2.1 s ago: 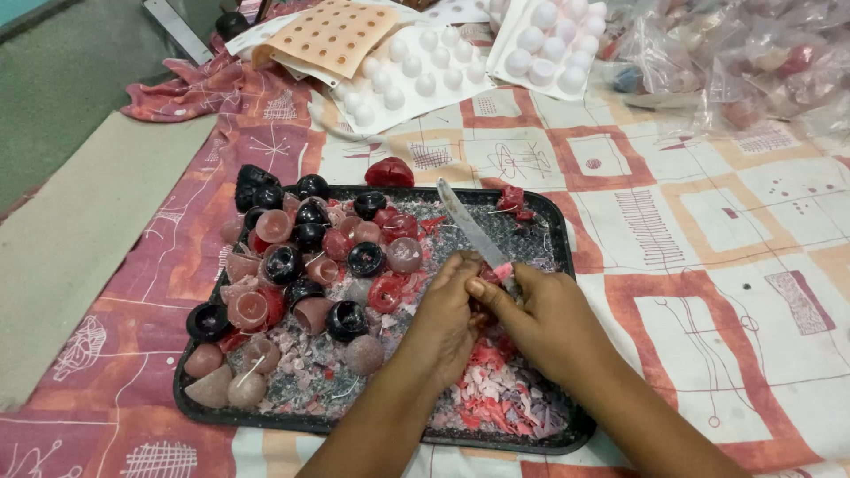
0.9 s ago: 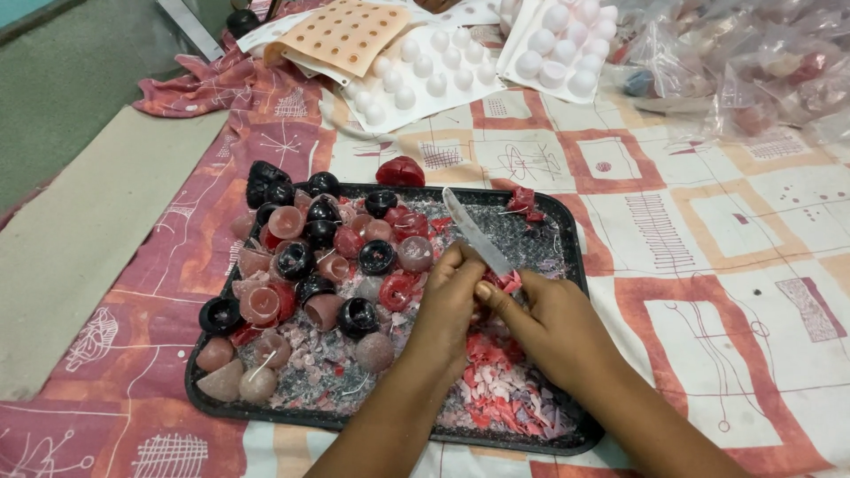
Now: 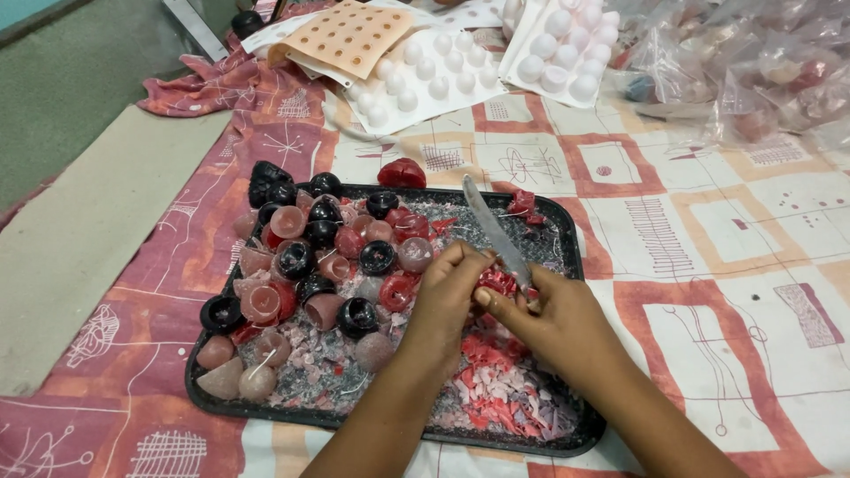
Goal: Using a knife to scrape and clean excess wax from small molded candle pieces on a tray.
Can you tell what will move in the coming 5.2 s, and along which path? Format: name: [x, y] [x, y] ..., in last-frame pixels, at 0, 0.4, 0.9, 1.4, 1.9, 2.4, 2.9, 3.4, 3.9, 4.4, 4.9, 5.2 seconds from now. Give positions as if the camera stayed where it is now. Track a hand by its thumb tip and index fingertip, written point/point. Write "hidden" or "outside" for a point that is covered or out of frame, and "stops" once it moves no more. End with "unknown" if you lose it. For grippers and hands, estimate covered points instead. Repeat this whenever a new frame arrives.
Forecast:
metal table knife: [507, 251] [507, 252] [495, 258] [501, 256] [529, 239] [528, 235] [513, 243] [508, 244] [495, 255] [485, 266] [506, 250] [500, 253]
small red wax candle: [495, 283] [496, 283] [492, 283] [487, 276] [494, 273] [484, 265] [503, 278] [500, 280] stops
left hand: [482, 256]/[488, 267] [483, 258]/[488, 268] [481, 257]/[486, 267] [473, 255]/[478, 271] [480, 257]/[495, 272] [469, 239]/[479, 262] [482, 249]/[511, 274] [493, 259]/[504, 268] [483, 257]/[500, 259] [485, 263]/[493, 254] [492, 258]/[494, 275] [484, 257]/[492, 269]
right hand: [478, 296]/[500, 303] [482, 298]/[500, 299] [486, 290]/[504, 325] [495, 286]/[492, 310] [512, 279]/[509, 284] [531, 260]/[525, 300] [489, 301]/[505, 276] [481, 300]/[501, 287] [481, 295]/[502, 303] [481, 288]/[513, 315] [477, 296]/[513, 294] [481, 296]/[525, 305]

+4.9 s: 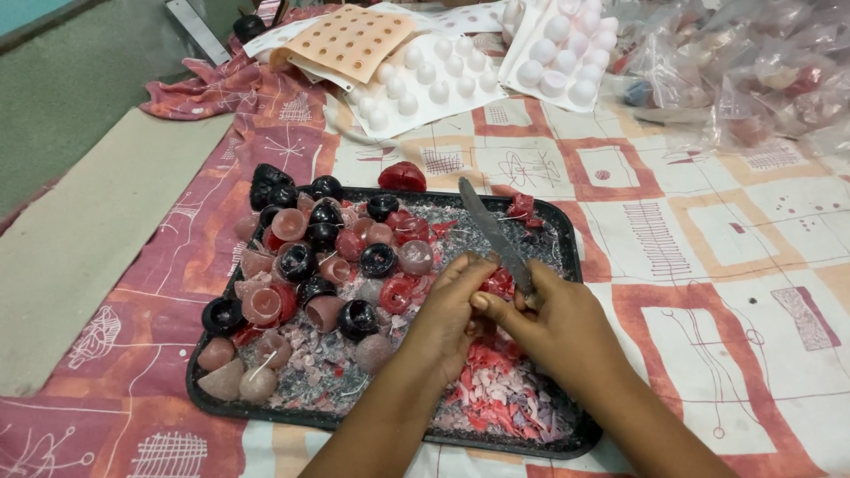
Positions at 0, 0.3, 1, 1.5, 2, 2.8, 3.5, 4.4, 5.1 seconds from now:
metal table knife: [506, 252] [499, 255] [488, 272] [493, 261] [479, 275] [535, 239] [511, 250] [501, 264] [491, 269]
left hand: [492, 259]/[493, 277] [484, 259]/[491, 271] [481, 261]/[492, 261] [475, 259]/[487, 263] [472, 263]/[484, 258] [487, 255]/[497, 282] [488, 258]/[497, 275] [486, 268]/[502, 270] [482, 268]/[497, 264]
right hand: [476, 298]/[513, 296] [480, 297]/[524, 307] [478, 299]/[509, 324] [488, 308]/[525, 302] [481, 299]/[502, 319] [519, 269]/[526, 296] [482, 301]/[511, 294] [485, 306]/[505, 317] [479, 300]/[512, 331]

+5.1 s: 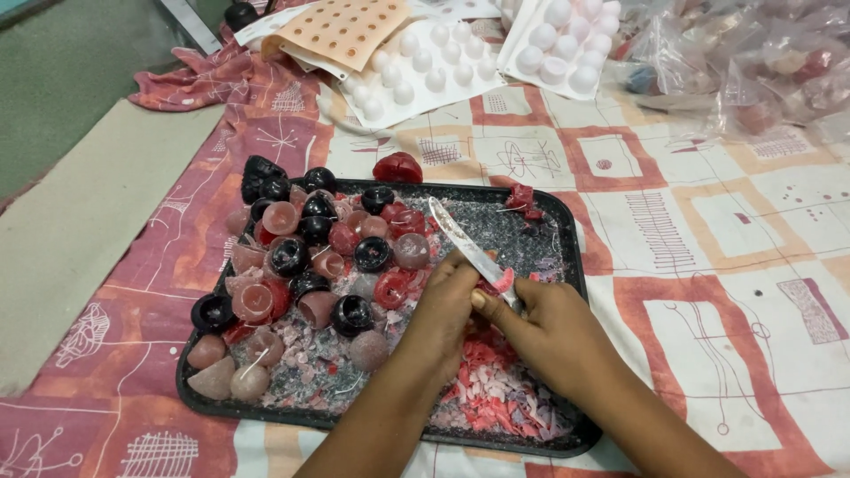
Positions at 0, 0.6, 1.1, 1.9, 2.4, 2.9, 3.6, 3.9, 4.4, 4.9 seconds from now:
metal table knife: [485, 264] [490, 258] [510, 250] [502, 251] [487, 261] [489, 254] [506, 252] [504, 256] [495, 262] [484, 272]
left hand: [477, 264]/[491, 259] [475, 256]/[496, 258] [476, 257]/[495, 273] [482, 267]/[510, 277] [474, 272]/[494, 267] [475, 260]/[494, 266] [490, 268]/[501, 279] [488, 267]/[501, 280] [489, 269]/[504, 271] [480, 269]/[493, 277]
right hand: [473, 297]/[507, 328] [474, 297]/[501, 303] [539, 258]/[534, 320] [487, 299]/[508, 313] [479, 292]/[528, 322] [477, 288]/[519, 314] [490, 306]/[544, 300] [486, 299]/[534, 313] [488, 305]/[527, 327] [485, 303]/[522, 322]

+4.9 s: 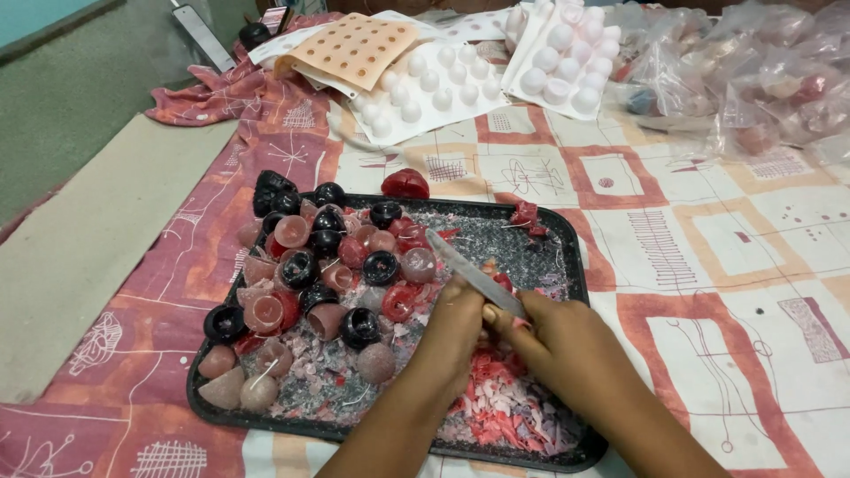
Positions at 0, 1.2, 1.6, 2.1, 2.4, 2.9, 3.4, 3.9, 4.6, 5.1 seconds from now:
metal table knife: [486, 284] [498, 273] [486, 282] [535, 248] [529, 254] [511, 263] [516, 260] [509, 263] [495, 275] [492, 279]
left hand: [482, 281]/[495, 289] [491, 269]/[509, 276] [479, 278]/[496, 265] [498, 276]/[511, 297] [490, 271]/[500, 297] [498, 275]/[515, 296] [501, 277]/[511, 293] [498, 279]/[513, 286] [493, 290]/[503, 279] [491, 284]/[505, 285]
right hand: [487, 315]/[524, 334] [487, 311]/[531, 338] [492, 315]/[528, 344] [530, 282]/[523, 299] [521, 307]/[538, 286] [501, 316]/[535, 304] [485, 318]/[542, 301] [483, 311]/[537, 321] [488, 305]/[515, 332] [486, 308]/[526, 335]

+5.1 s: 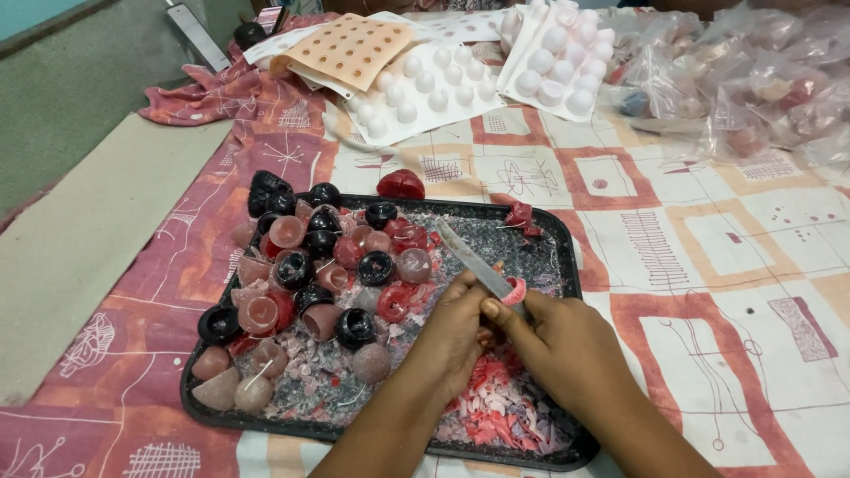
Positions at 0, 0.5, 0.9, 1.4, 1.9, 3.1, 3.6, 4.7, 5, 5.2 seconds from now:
metal table knife: [489, 278] [486, 280] [515, 257] [501, 259] [489, 256] [475, 274] [479, 277] [485, 254] [482, 258] [477, 261]
right hand: [483, 307]/[522, 334] [495, 313]/[516, 320] [540, 267]/[538, 301] [533, 297]/[510, 242] [494, 322]/[494, 237] [489, 317]/[483, 259] [478, 329]/[482, 252] [488, 313]/[494, 233] [485, 312]/[490, 237] [481, 311]/[489, 244]

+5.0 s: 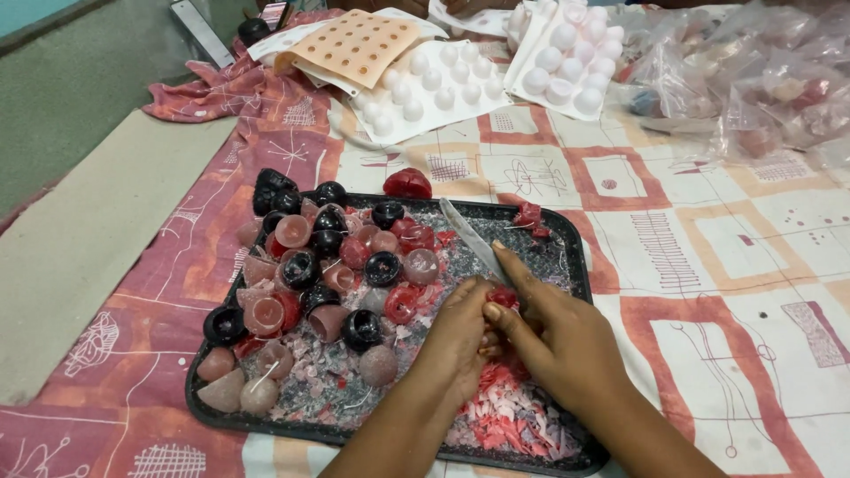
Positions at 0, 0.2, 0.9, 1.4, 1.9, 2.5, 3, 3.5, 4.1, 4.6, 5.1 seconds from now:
metal table knife: [489, 259] [484, 262] [475, 268] [516, 255] [509, 259] [498, 260] [495, 263] [486, 266] [503, 254] [499, 252] [493, 257]
left hand: [488, 285]/[498, 298] [486, 285]/[499, 291] [486, 276]/[507, 284] [484, 273]/[499, 282] [499, 274]/[508, 289] [494, 269]/[499, 289] [491, 269]/[510, 267] [490, 273]/[504, 262] [491, 266]/[501, 285] [496, 270]/[502, 290] [491, 271]/[509, 280]
right hand: [491, 313]/[497, 238] [487, 312]/[496, 245] [496, 311]/[487, 247] [538, 276]/[539, 226] [500, 319]/[510, 234] [497, 317]/[508, 238] [498, 314]/[502, 258] [497, 309]/[497, 263] [526, 298]/[514, 238] [495, 317]/[510, 234] [498, 312]/[500, 253]

